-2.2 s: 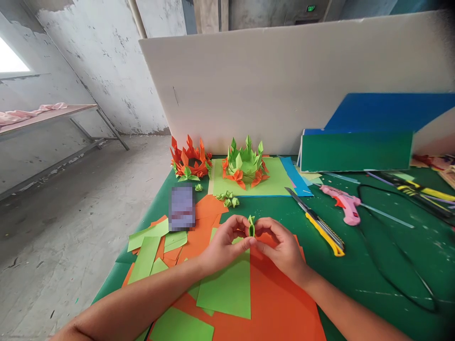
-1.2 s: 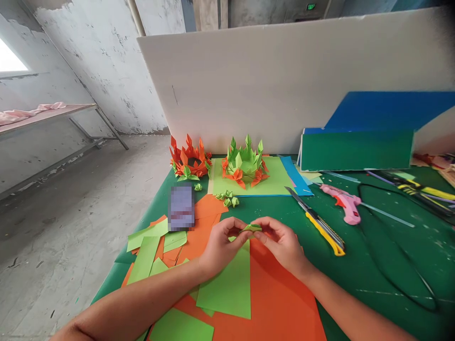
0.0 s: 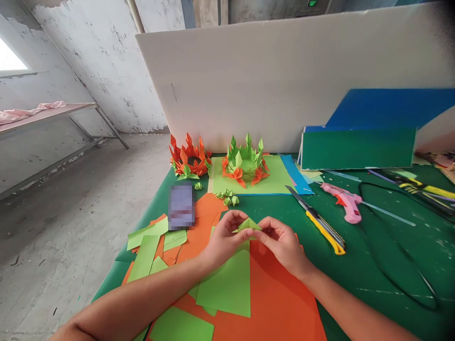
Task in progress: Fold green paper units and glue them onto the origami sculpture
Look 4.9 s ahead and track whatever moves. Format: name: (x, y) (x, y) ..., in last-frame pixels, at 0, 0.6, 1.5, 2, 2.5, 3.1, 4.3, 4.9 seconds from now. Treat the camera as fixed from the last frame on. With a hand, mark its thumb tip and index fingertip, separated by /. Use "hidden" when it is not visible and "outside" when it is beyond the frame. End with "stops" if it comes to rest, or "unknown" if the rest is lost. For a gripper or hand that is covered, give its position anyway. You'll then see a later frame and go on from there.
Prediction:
left hand: (254, 228)/(247, 223) (252, 229)/(257, 228) (248, 223)/(247, 218) (248, 225)/(248, 221) (251, 233)/(250, 217) (253, 233)/(250, 221) (249, 234)/(256, 229) (251, 236)/(257, 224)
right hand: (253, 232)/(257, 235) (259, 227)/(266, 228) (253, 235)/(250, 227) (252, 236)/(250, 230) (253, 233)/(251, 221) (254, 234)/(252, 231) (253, 231)/(257, 237) (254, 231)/(267, 233)

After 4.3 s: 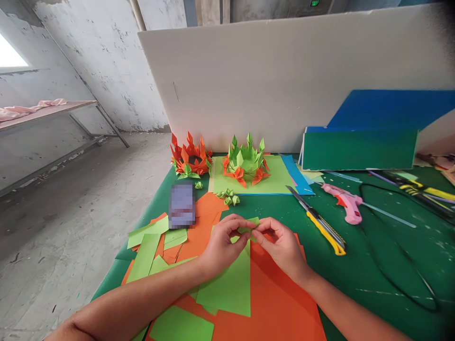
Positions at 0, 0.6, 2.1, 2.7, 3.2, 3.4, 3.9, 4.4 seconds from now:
left hand: (250, 234)/(257, 229) (252, 236)/(258, 224) (248, 235)/(247, 224) (255, 232)/(248, 224) (255, 233)/(250, 225) (257, 233)/(251, 225) (257, 232)/(250, 222) (253, 232)/(248, 220)
right hand: (254, 230)/(258, 237) (255, 230)/(268, 233) (251, 237)/(252, 228) (258, 228)/(256, 221) (259, 230)/(256, 225) (260, 231)/(257, 232) (261, 233)/(252, 232) (259, 234)/(251, 234)

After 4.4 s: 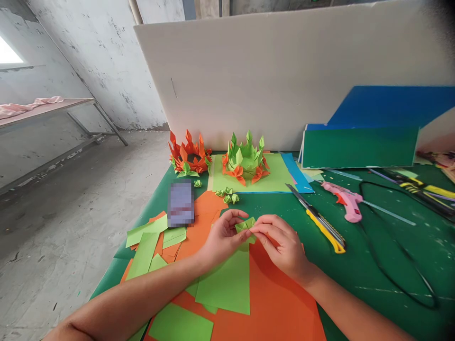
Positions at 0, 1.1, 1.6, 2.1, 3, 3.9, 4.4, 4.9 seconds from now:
small folded green paper unit: (246, 227) (245, 235) (246, 232) (245, 234) (249, 231) (253, 232) (255, 238) (254, 226)
left hand: (252, 230)/(247, 218) (250, 240)/(247, 224) (254, 237)/(243, 221) (253, 237)/(244, 221) (253, 232)/(242, 218) (254, 233)/(241, 217) (255, 241)/(249, 220) (250, 228)/(239, 216)
right hand: (259, 232)/(250, 232) (253, 232)/(257, 239) (256, 231)/(256, 232) (256, 232)/(253, 234) (259, 235)/(251, 232) (257, 227)/(256, 235) (258, 233)/(256, 237) (256, 229)/(261, 236)

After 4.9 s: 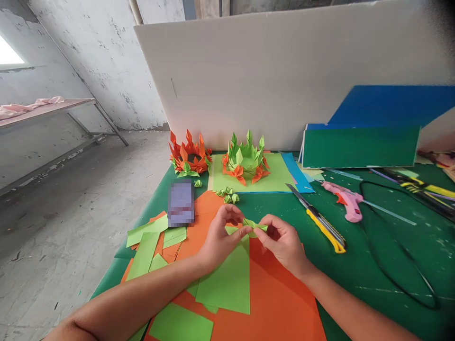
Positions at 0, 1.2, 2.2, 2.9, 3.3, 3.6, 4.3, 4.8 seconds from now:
left hand: (250, 228)/(240, 216) (254, 225)/(254, 225) (257, 230)/(256, 226) (261, 237)/(250, 223) (257, 231)/(246, 218) (255, 226)/(248, 226) stops
right hand: (256, 229)/(261, 236) (256, 230)/(253, 230) (254, 228)/(259, 224) (258, 231)/(258, 234) (257, 226)/(260, 230) (257, 224)/(258, 229) (251, 228)/(256, 231) (253, 226)/(254, 222)

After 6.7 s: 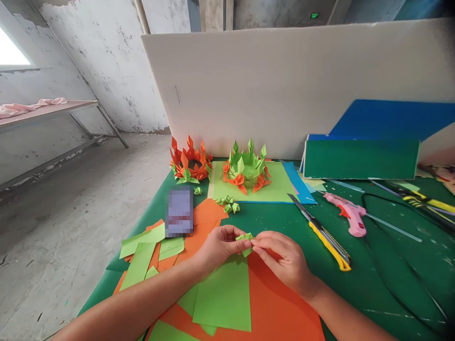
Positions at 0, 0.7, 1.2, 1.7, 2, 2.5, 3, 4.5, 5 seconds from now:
small folded green paper unit: (245, 243) (246, 245) (250, 252) (249, 249) (250, 251) (252, 249) (254, 254) (257, 266) (256, 262)
left hand: (254, 242)/(246, 241) (254, 243)/(250, 244) (258, 253)/(251, 252) (258, 248)/(253, 247) (255, 244)/(252, 249) (253, 241)/(253, 244) (256, 248)/(254, 245) (253, 260)/(253, 261) (249, 253)/(250, 260)
right hand: (258, 248)/(251, 248) (255, 246)/(262, 255) (258, 242)/(262, 254) (258, 246)/(257, 248) (258, 249)/(254, 248) (266, 245)/(254, 240) (258, 249)/(259, 247) (258, 259)/(260, 259) (258, 256)/(258, 257)

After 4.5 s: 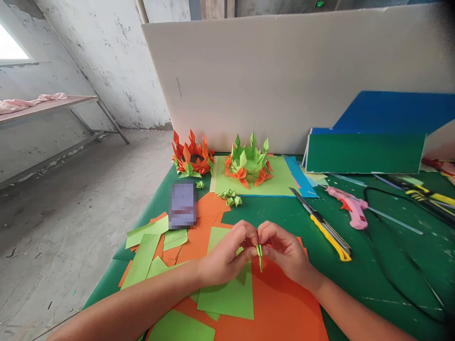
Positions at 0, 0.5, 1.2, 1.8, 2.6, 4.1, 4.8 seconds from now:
small folded green paper unit: (259, 255) (259, 250) (259, 245) (257, 239) (256, 240) (253, 236) (250, 232)
left hand: (256, 248)/(256, 250) (252, 242)/(253, 249) (261, 241)/(257, 241) (257, 237)/(254, 239) (260, 237)/(253, 237) (258, 234)/(248, 234) (254, 235)/(244, 233)
right hand: (260, 248)/(262, 248) (260, 245)/(260, 246) (262, 239)/(267, 243) (260, 237)/(261, 236) (257, 240)/(259, 240) (258, 233)/(262, 233) (255, 242)/(253, 241)

